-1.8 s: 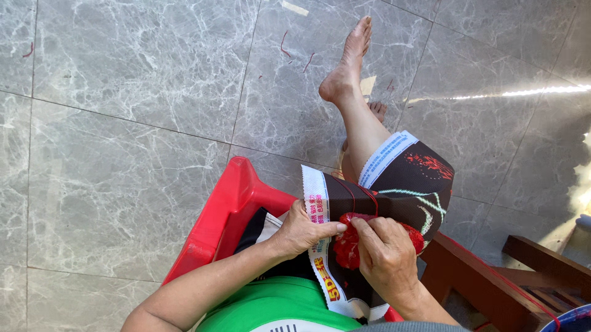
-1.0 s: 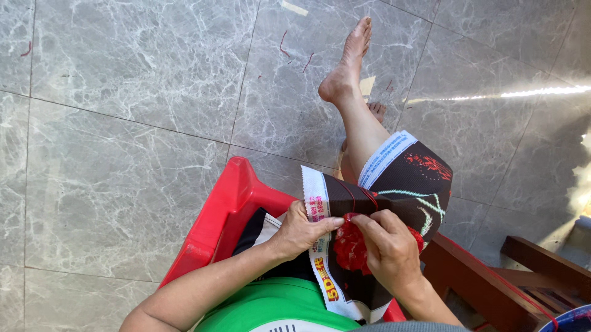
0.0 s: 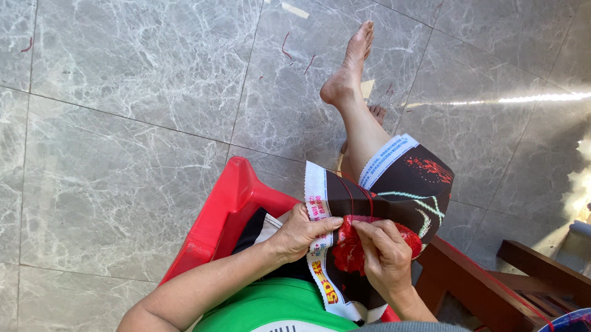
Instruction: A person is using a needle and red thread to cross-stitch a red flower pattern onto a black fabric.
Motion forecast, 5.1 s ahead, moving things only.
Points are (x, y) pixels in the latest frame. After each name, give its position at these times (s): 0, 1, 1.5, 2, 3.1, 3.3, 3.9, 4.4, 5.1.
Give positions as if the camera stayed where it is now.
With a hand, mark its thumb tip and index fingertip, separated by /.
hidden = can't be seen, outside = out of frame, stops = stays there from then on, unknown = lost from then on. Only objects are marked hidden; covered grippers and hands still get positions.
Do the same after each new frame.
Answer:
black cross-stitch fabric with red flower: (372, 216) (372, 216) (372, 216) (372, 215) (381, 225) (376, 223) (377, 225) (379, 223) (379, 219)
needle with red thread: (351, 221) (353, 225) (361, 222) (355, 220) (348, 165) (347, 182) (373, 107) (501, 50) (403, 207)
left hand: (342, 222)/(328, 224) (345, 226)/(333, 224) (343, 216)/(330, 218) (344, 218)/(338, 215) (357, 203)/(353, 190) (357, 209)/(352, 194) (359, 226)/(353, 216) (358, 226)/(337, 222) (351, 205)/(344, 206)
right hand: (360, 230)/(354, 222) (363, 231)/(357, 227) (365, 228)/(365, 223) (359, 225)/(361, 220) (350, 168)/(352, 175) (354, 181)/(354, 188) (378, 76)/(372, 90) outside/(590, 26) (413, 218)/(406, 212)

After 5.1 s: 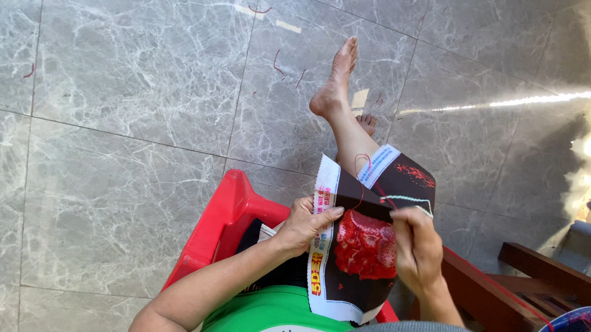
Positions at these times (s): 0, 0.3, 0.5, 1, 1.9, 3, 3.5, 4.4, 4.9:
needle with red thread: (389, 210) (367, 228) (361, 220) (354, 227) (353, 225) (354, 229) (355, 230) (362, 208) (354, 234)
left hand: (342, 211)/(335, 212) (345, 216)/(334, 220) (344, 220)/(334, 218) (342, 221)/(329, 223) (342, 225)/(327, 226) (347, 224)/(330, 232) (348, 227)/(334, 232) (348, 232)/(343, 226) (349, 230)/(333, 225)
right hand: (399, 220)/(392, 215) (376, 239)/(371, 230) (369, 232)/(366, 221) (362, 238)/(359, 227) (361, 235)/(357, 225) (363, 236)/(359, 230) (363, 237)/(361, 232) (371, 224)/(354, 217) (365, 243)/(360, 236)

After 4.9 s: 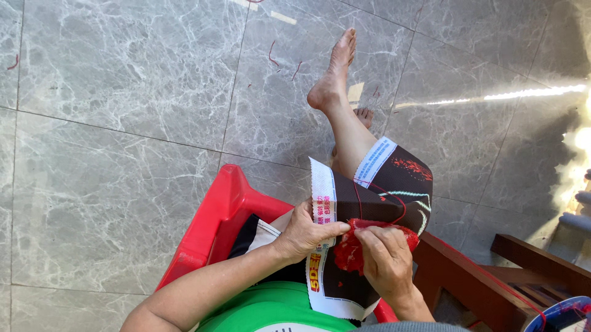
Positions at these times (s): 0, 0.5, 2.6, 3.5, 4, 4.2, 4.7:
needle with red thread: (353, 230) (356, 228) (459, 43) (367, 200) (374, 209) (369, 205) (346, 237)
left hand: (347, 226)/(332, 221) (347, 227)/(326, 221) (342, 213)/(329, 215) (341, 227)/(337, 216) (345, 223)/(328, 225) (347, 225)/(330, 226) (347, 228)/(323, 229)
right hand: (364, 239)/(359, 232) (361, 236)/(362, 230) outside/(514, 31) (363, 212)/(345, 211) (365, 217)/(349, 212) (357, 219)/(351, 212) (353, 245)/(348, 239)

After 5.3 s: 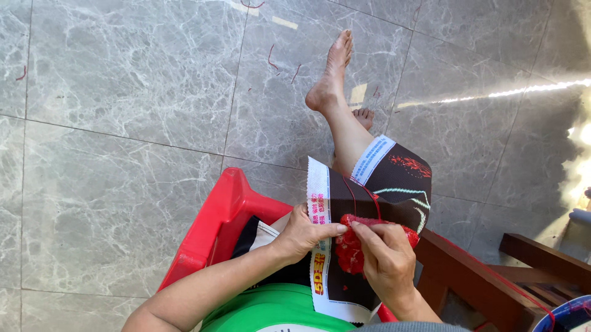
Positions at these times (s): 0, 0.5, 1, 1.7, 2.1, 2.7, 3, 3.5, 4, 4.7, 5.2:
needle with red thread: (351, 221) (351, 219) (349, 219) (350, 219) (350, 221) (351, 223) (350, 224) (353, 225) (344, 216) (339, 116) (453, 33)
right hand: (363, 232)/(357, 223) (362, 232)/(354, 219) (361, 232)/(353, 219) (361, 229)/(355, 219) (360, 230)/(355, 220) (362, 231)/(356, 222) (361, 232)/(355, 223) (353, 231)/(360, 227) (351, 221)/(347, 214) (350, 70)/(349, 85) (570, 21)/(547, 23)

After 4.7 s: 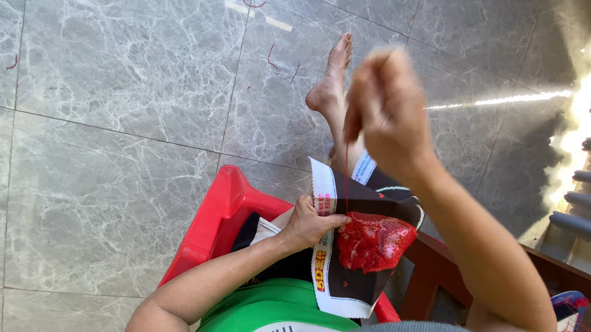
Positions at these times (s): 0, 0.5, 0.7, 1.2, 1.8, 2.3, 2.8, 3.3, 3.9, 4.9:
needle with red thread: (348, 115) (452, 40) (443, 100) (355, 220) (351, 220) (351, 218) (350, 217) (348, 221) (350, 222) (349, 228)
left hand: (345, 218)/(339, 214) (348, 219)/(331, 223) (345, 215)/(328, 220) (343, 218)/(331, 221) (341, 218)/(331, 221) (342, 219)/(342, 216) (339, 217)/(329, 223) (341, 218)/(344, 209) (343, 220)/(345, 212) (344, 225)/(344, 219)
right hand: (360, 72)/(358, 86) (559, 34)/(538, 35) (486, 92)/(477, 91) (364, 230)/(362, 219) (363, 231)/(357, 219) (366, 230)/(357, 219) (360, 226)/(355, 218) (359, 229)/(353, 221) (357, 229)/(353, 223) (354, 232)/(355, 230)

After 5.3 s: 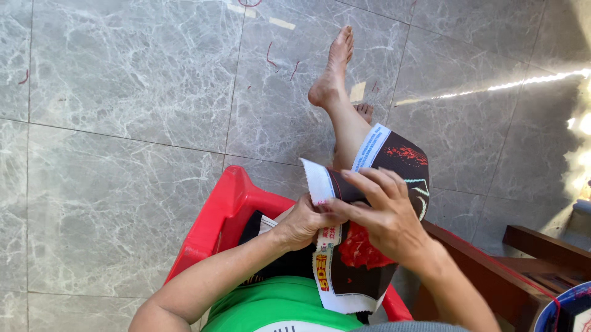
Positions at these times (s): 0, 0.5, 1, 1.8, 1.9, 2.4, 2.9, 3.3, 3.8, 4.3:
needle with red thread: (340, 201) (349, 202) (347, 206) (351, 146) (358, 137) (504, 47) (508, 94) (378, 185) (358, 199) (363, 201)
left hand: (349, 219)/(348, 204) (345, 213)/(346, 197) (343, 209)/(337, 204) (350, 198)/(348, 207) (349, 195)/(347, 205) (338, 193)/(337, 208) (337, 192)/(339, 202) (349, 194)/(330, 203) (347, 211)/(340, 207) (345, 207)/(340, 208)
right hand: (358, 203)/(337, 203) (410, 194)/(389, 184) (354, 212)/(350, 207) (353, 146)/(352, 153) (360, 130)/(358, 136) (585, 0)/(572, 16) (554, 89)/(547, 85) (378, 207)/(384, 189) (367, 201)/(360, 197) (370, 204)/(362, 197)

